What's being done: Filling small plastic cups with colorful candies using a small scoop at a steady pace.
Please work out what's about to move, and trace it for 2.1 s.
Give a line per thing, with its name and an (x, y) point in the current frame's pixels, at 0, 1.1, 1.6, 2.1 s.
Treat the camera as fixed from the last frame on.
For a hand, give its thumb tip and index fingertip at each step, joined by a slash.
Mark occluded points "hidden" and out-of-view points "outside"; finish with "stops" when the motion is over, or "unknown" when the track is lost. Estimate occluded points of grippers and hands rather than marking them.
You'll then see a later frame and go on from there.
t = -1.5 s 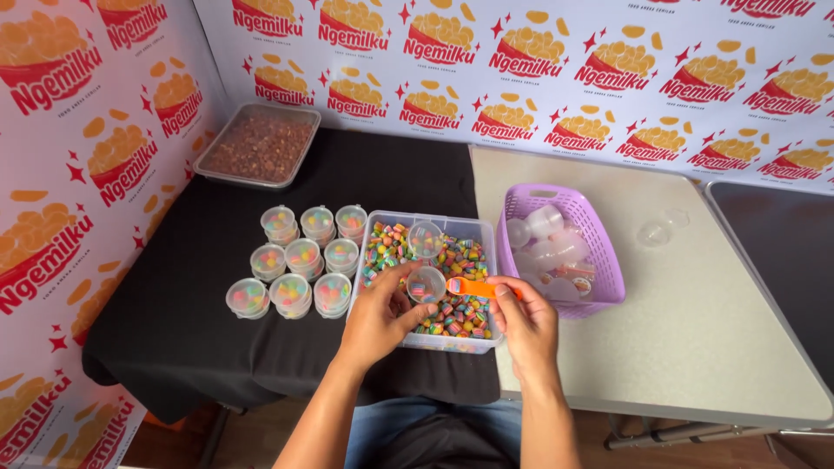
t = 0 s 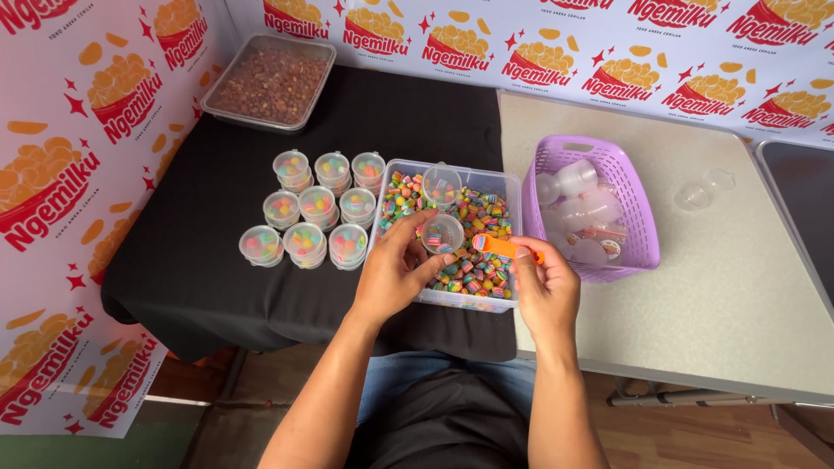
small orange scoop: (502, 248) (509, 266) stops
right hand: (524, 252)/(516, 240) (524, 266)/(515, 261) stops

